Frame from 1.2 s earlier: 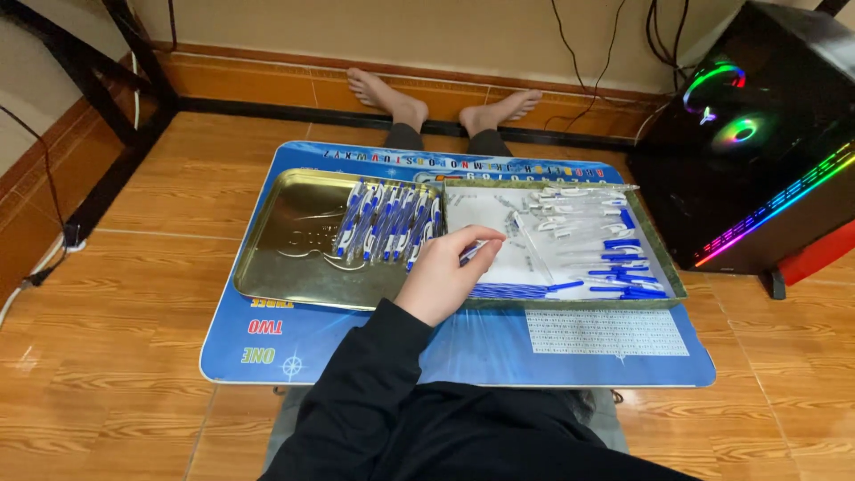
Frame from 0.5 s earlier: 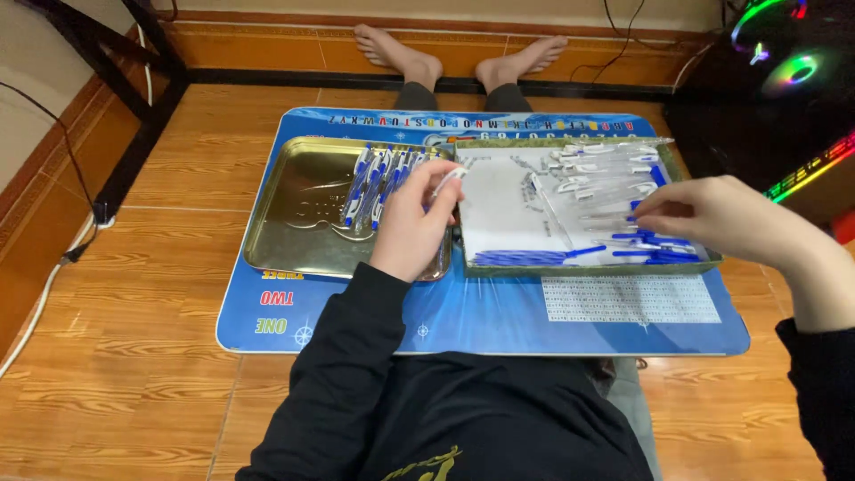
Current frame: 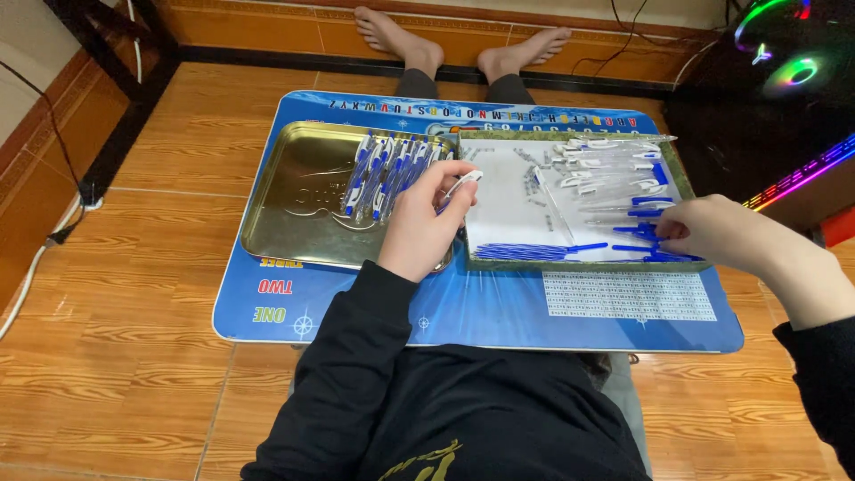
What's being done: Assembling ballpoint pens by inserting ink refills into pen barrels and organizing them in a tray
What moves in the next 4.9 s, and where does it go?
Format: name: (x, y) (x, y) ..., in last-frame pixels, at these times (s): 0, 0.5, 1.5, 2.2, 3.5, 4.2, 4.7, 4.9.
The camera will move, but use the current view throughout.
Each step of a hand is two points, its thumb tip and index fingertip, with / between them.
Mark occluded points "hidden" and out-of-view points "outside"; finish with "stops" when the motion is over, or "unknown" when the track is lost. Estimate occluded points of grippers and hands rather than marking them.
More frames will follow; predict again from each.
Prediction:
clear pen with white clip and blue refill: (452, 194) (481, 200) (505, 221) (503, 222) (338, 179) (350, 175) (354, 170) (354, 169)
blue pen plunger: hidden (615, 201) (561, 196) hidden hidden hidden hidden hidden
left hand: (471, 184)/(477, 176) (503, 198)/(519, 178) (534, 209)/(537, 202) (539, 205)/(546, 196) (320, 126)/(334, 132) (342, 186)/(338, 183) (352, 184)/(349, 181) (345, 189)/(346, 181)
right hand: (668, 243)/(661, 245) (616, 207)/(614, 194) (562, 186)/(578, 182) (543, 190)/(559, 186) (559, 208)/(542, 212) (548, 218)/(535, 218) (548, 221)/(535, 222) (585, 213)/(577, 209)

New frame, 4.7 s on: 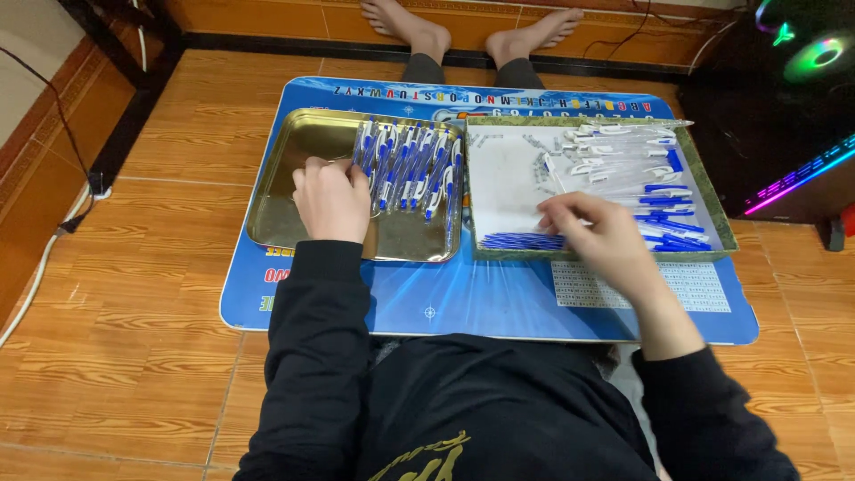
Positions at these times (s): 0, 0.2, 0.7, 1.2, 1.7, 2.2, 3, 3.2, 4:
empty clear pen barrel with white clip: hidden hidden hidden (640, 167) (495, 178) (521, 187) (488, 173) (461, 188) (482, 200)
left hand: (355, 173)/(352, 169) (348, 178)/(349, 169) (404, 182)/(410, 171) (501, 209)/(508, 194) (493, 198)/(496, 185) (507, 212)/(512, 205) (483, 190)/(466, 185) (450, 167)/(454, 179) (486, 187)/(502, 197)
right hand: (555, 210)/(541, 210) (593, 201)/(586, 197) (620, 198)/(613, 183) (610, 175)/(616, 165) (484, 167)/(473, 150) (475, 184)/(470, 156) (491, 166)/(487, 169) (493, 162)/(491, 166) (492, 166)/(480, 164)

